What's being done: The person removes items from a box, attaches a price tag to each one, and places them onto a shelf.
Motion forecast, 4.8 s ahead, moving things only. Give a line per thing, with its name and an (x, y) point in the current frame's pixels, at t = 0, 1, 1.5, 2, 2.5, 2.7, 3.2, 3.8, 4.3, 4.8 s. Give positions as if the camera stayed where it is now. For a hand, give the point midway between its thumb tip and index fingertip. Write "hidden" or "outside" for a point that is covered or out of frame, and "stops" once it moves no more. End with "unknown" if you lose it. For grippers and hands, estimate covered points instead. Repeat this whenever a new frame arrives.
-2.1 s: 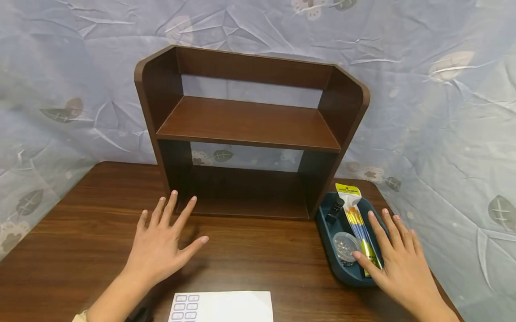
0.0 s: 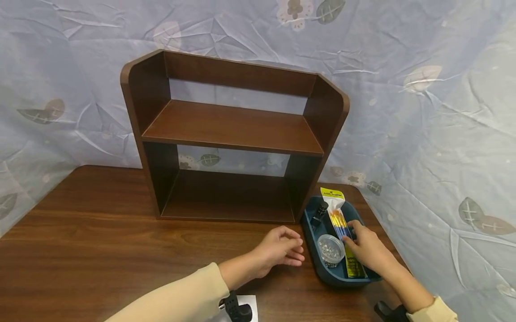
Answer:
left hand: (300, 240) (318, 248) stops

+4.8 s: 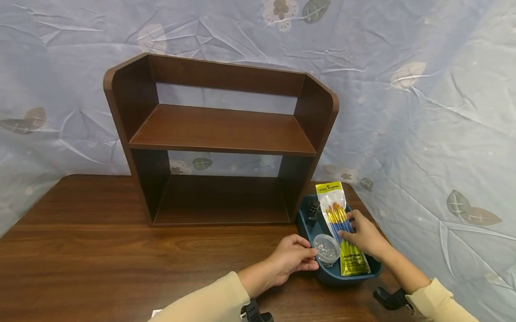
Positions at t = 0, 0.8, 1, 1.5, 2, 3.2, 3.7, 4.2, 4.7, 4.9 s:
yellow pack of paintbrushes: (341, 227) (345, 217) (344, 218) (338, 222) (331, 229) (283, 253) (268, 261) (260, 263) (255, 264) (254, 265)
white sheet of price labels: (156, 312) (156, 312) (156, 312) (156, 312) (156, 312) (156, 312) (156, 312) (220, 314) (213, 312) (206, 310)
left hand: (314, 249) (313, 249) (313, 249) (310, 247) (299, 255) (224, 290) (210, 311) (212, 318) (204, 321) (190, 319)
right hand: (340, 224) (344, 215) (342, 215) (335, 219) (328, 230) (281, 250) (266, 258) (259, 260) (255, 261) (254, 261)

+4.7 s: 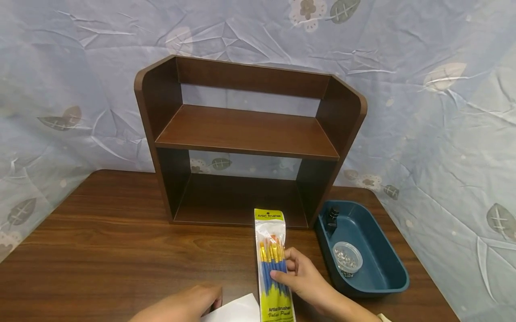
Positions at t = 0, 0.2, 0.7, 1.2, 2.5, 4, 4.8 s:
white sheet of price labels: (230, 313) (223, 311) (193, 292) (187, 276) (233, 249) (256, 227) (245, 236)
left hand: outside (208, 319) (185, 275) (184, 254) (217, 231) (233, 232) (233, 229)
right hand: (273, 265) (272, 265) (270, 264) (274, 263) (270, 252) (277, 238) (276, 245)

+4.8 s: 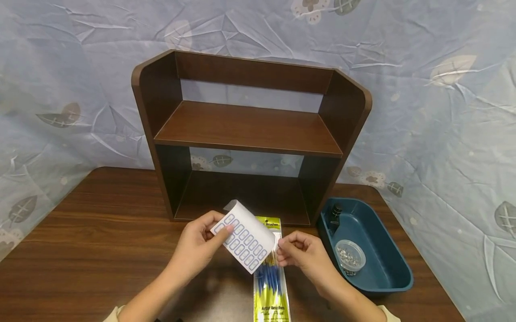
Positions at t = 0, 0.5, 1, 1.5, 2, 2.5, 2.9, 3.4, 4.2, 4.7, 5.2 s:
white sheet of price labels: (246, 234) (248, 234) (251, 236) (254, 242) (255, 244) (256, 245) (256, 244) (252, 243) (248, 242) (246, 243) (244, 241)
left hand: (233, 228) (237, 227) (245, 231) (254, 233) (253, 233) (254, 233) (255, 233) (252, 231) (251, 231) (249, 229) (243, 229)
right hand: (277, 243) (271, 225) (257, 223) (255, 226) (255, 226) (256, 229) (257, 230) (257, 227) (257, 230) (256, 230) (263, 228)

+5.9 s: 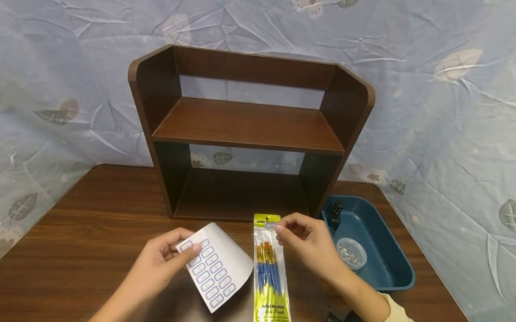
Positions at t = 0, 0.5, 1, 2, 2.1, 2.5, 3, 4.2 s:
white sheet of price labels: (216, 265) (197, 269) (191, 274) stops
small blue-bordered price sticker: (272, 225) (279, 228) (280, 231) (280, 239) (280, 239) (279, 242) (276, 250) (268, 263)
left hand: (202, 245) (168, 261) (158, 271) (157, 276) (158, 274) (182, 266) (223, 265) (253, 270)
right hand: (274, 229) (281, 231) (282, 235) (283, 244) (283, 244) (282, 247) (280, 253) (271, 266)

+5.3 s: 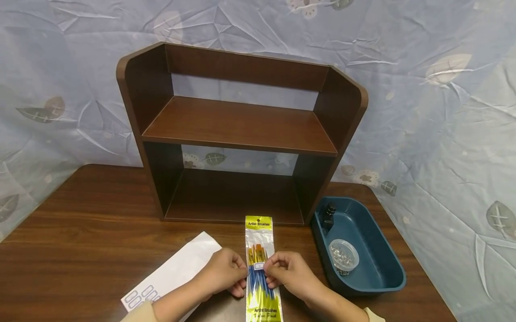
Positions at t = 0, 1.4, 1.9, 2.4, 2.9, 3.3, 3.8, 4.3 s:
small blue-bordered price sticker: (260, 266) (260, 267) (260, 268) (260, 268) (260, 267) (262, 266) (263, 261) (260, 255)
left hand: (247, 275) (247, 275) (247, 275) (247, 275) (248, 274) (250, 270) (249, 266) (246, 259)
right hand: (263, 269) (261, 268) (260, 268) (261, 268) (268, 265) (272, 258) (272, 260) (268, 260)

